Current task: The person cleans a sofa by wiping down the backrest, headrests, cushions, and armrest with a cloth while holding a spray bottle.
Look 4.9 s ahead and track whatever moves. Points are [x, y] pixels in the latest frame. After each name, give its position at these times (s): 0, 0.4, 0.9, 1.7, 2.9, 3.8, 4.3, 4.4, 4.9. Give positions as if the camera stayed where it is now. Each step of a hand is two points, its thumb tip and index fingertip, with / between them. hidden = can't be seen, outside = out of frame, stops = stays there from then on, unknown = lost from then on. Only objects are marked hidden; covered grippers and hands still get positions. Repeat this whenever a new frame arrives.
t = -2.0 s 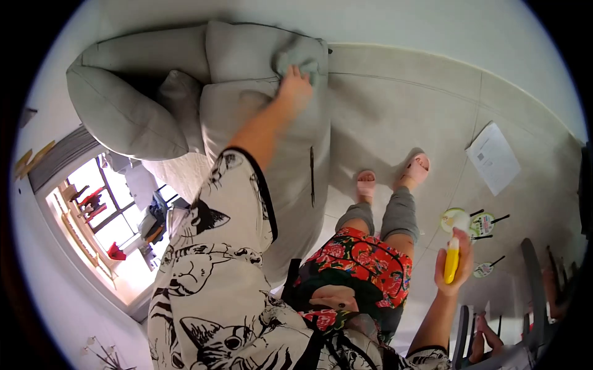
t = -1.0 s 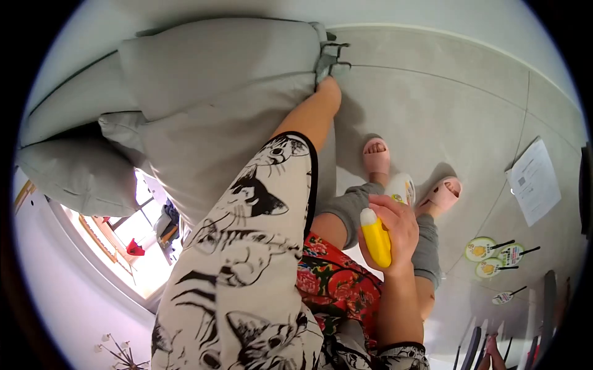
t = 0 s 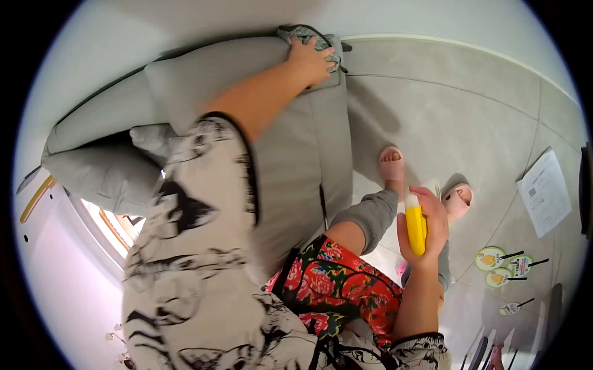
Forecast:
gray-green cleaning cloth: [312, 44] [355, 112] [314, 282] [282, 169] [152, 185] [40, 191] [78, 157] [73, 159] [86, 158]
spray bottle with yellow head: [420, 220] [419, 215] [407, 212] [368, 333] outside outside outside outside outside
left hand: [326, 73]/[331, 60] [347, 143]/[346, 136] [324, 202]/[324, 195] [277, 217]/[274, 205] [144, 178]/[159, 177] [53, 208]/[46, 194] [85, 169]/[75, 155] [80, 164]/[70, 164] [85, 157]/[79, 154]
right hand: [402, 213]/[414, 195] [401, 208]/[413, 191] [396, 204]/[401, 188] [364, 322]/[370, 316] [330, 364]/[328, 365] outside outside outside outside

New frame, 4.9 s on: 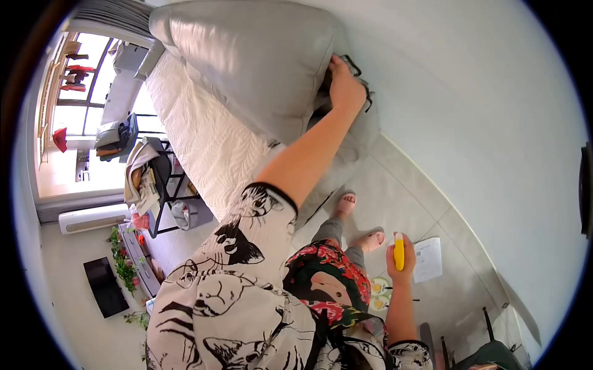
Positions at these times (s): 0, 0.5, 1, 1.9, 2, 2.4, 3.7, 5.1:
gray-green cleaning cloth: [352, 79] [342, 159] [336, 137] [348, 75] [348, 75] [348, 74] [343, 86] [286, 149]
spray bottle with yellow head: [397, 253] [391, 204] [362, 107] [386, 159] [390, 182] [398, 228] [406, 240] [399, 247]
left hand: [355, 80]/[332, 54] [332, 152]/[327, 146] [333, 130]/[333, 130] [363, 80]/[347, 66] [362, 77]/[346, 64] [354, 79]/[342, 65] [342, 95]/[349, 88] [277, 144]/[281, 137]
right hand: [390, 246]/[399, 234] [384, 187]/[394, 174] [347, 81]/[356, 79] [379, 144]/[389, 133] [383, 170]/[392, 158] [395, 217]/[403, 208] [400, 231]/[410, 222] [392, 239]/[401, 229]

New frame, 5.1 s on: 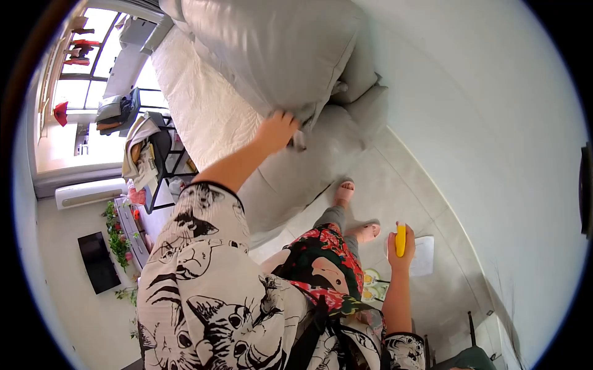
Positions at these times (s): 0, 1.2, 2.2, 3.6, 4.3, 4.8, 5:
gray-green cleaning cloth: [295, 134] [302, 101] [365, 59] [318, 94] [331, 73] [254, 67] [276, 68]
spray bottle with yellow head: [397, 242] [394, 247] [395, 245] [390, 255] [390, 267] [392, 263] [387, 269]
left hand: [287, 129]/[291, 122] [304, 116]/[313, 112] [349, 79]/[348, 75] [336, 79]/[339, 76] [343, 83]/[343, 79] [271, 33]/[267, 25] [315, 36]/[313, 27]
right hand: [391, 234]/[402, 225] [390, 239]/[399, 230] [390, 238]/[401, 229] [387, 246]/[398, 238] [385, 251]/[395, 241] [387, 248]/[397, 236] [378, 241]/[390, 226]

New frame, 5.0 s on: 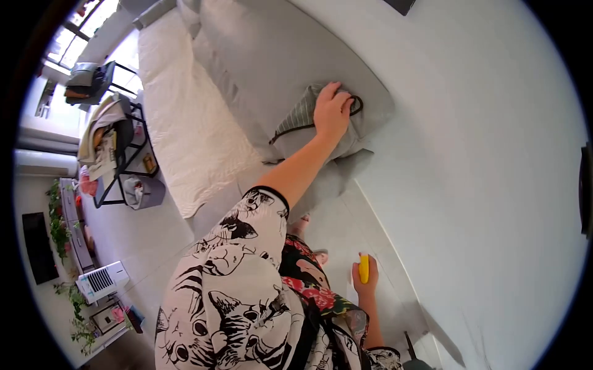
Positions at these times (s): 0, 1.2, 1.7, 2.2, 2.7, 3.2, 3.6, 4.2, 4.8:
gray-green cleaning cloth: [310, 116] [347, 97] [220, 274] [151, 303] [111, 292] [82, 210] [76, 110] [100, 35] [118, 17]
spray bottle with yellow head: [360, 273] [342, 270] [281, 316] [144, 332] [110, 298] [75, 229] [66, 139] [82, 53] [95, 32]
left hand: [350, 105]/[352, 97] [351, 117]/[361, 111] [214, 272]/[216, 263] [163, 327]/[155, 312] [116, 302]/[109, 295] [82, 231]/[76, 223] [70, 140]/[67, 129] [84, 55]/[85, 46] [93, 35]/[97, 28]
right hand: [354, 254]/[362, 245] [342, 260]/[347, 250] [265, 301]/[268, 289] [143, 332]/[133, 323] [112, 301]/[108, 284] [89, 205]/[91, 204] [80, 104]/[84, 102] [101, 46]/[106, 38] [125, 8]/[121, 11]

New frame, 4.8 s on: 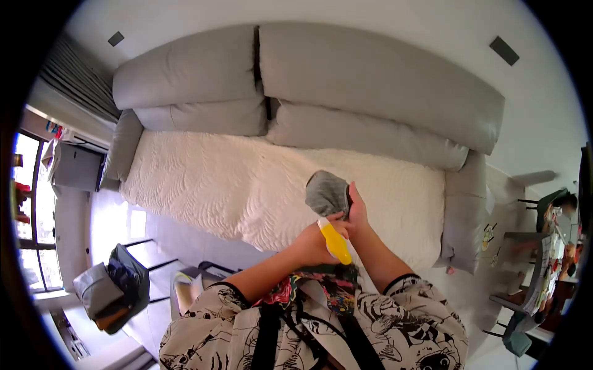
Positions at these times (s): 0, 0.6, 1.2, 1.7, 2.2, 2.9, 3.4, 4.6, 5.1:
gray-green cleaning cloth: [327, 193] [324, 165] [221, 155] [212, 161] [286, 86] [326, 32] [259, 26] [196, 38] [157, 70]
spray bottle with yellow head: [339, 248] [186, 210] [118, 194] [103, 180] [104, 167] [146, 122] [145, 121] [119, 158] [120, 168]
left hand: [344, 256]/[341, 239] [199, 215]/[192, 201] [126, 193]/[123, 187] [108, 177]/[106, 173] [109, 163]/[106, 160] [149, 122]/[147, 118] [150, 120]/[149, 115] [123, 155]/[120, 154] [125, 165]/[121, 163]
right hand: [354, 178]/[329, 180] [344, 154]/[330, 145] [232, 139]/[229, 131] [211, 155]/[219, 140] [290, 64]/[303, 67] [322, 30]/[328, 28] [249, 31]/[253, 29] [196, 46]/[199, 42] [158, 81]/[158, 77]

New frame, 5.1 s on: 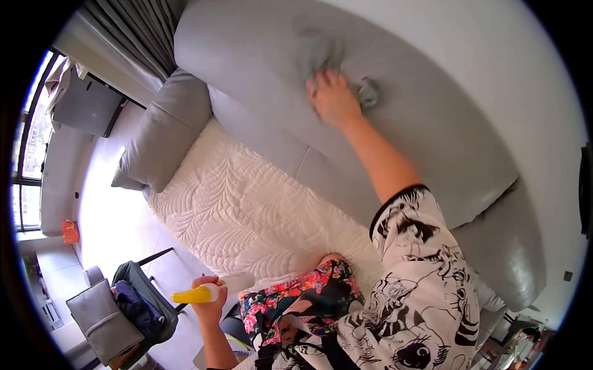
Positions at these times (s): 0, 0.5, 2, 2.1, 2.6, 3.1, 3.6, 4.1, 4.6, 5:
gray-green cleaning cloth: [332, 65] [347, 74] [300, 114] [361, 153] [481, 136] outside [201, 55] [312, 122] [258, 10] [147, 67]
spray bottle with yellow head: [211, 290] [212, 289] [181, 292] [177, 286] [153, 280] [107, 221] [112, 196] [74, 221] [63, 195] [53, 168]
left hand: [222, 285]/[210, 277] [225, 284]/[213, 277] [192, 288]/[180, 281] [188, 281]/[178, 275] [161, 272]/[152, 267] [114, 217]/[111, 216] [118, 195]/[115, 191] [80, 218]/[76, 214] [68, 191]/[66, 187] [58, 166]/[57, 163]
right hand: [326, 95]/[327, 81] [336, 93]/[339, 76] [301, 127]/[294, 114] [360, 165]/[357, 152] [453, 114]/[468, 115] outside [200, 63]/[201, 58] [323, 104]/[332, 112] [244, 2]/[261, 4] [139, 77]/[144, 75]

